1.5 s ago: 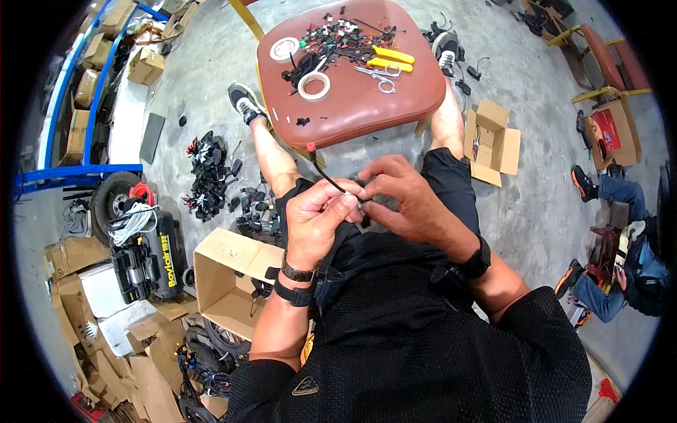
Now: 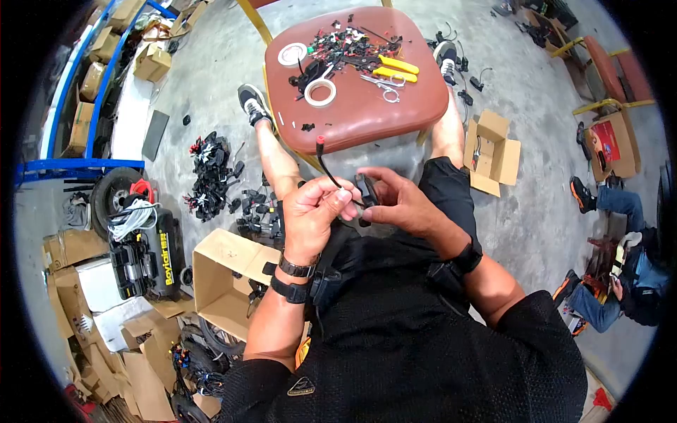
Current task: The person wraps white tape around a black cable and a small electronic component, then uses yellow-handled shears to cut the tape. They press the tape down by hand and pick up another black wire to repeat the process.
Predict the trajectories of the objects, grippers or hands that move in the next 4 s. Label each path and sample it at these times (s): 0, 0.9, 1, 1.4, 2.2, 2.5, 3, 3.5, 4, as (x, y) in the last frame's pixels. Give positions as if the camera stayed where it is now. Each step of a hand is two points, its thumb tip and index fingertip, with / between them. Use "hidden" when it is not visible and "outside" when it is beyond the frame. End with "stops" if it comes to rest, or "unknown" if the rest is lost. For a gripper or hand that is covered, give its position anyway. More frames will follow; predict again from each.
black electronic component with red-tipped cable: (365, 195) (373, 200) (375, 200) (377, 199) (380, 216) (380, 220) (366, 193) (372, 200) (376, 196)
left hand: (344, 193)/(350, 187) (356, 194)/(359, 187) (356, 194)/(360, 185) (349, 188)/(353, 181) (378, 192)/(373, 193) (382, 202)/(378, 197) (396, 224)/(392, 224) (410, 252)/(407, 246) (409, 247)/(406, 242)
right hand: (367, 216)/(359, 177) (371, 222)/(366, 186) (370, 221)/(368, 184) (373, 214)/(371, 185) (381, 207)/(365, 189) (373, 221)/(357, 194) (373, 222)/(362, 185) (376, 208)/(360, 183) (380, 207)/(363, 178)

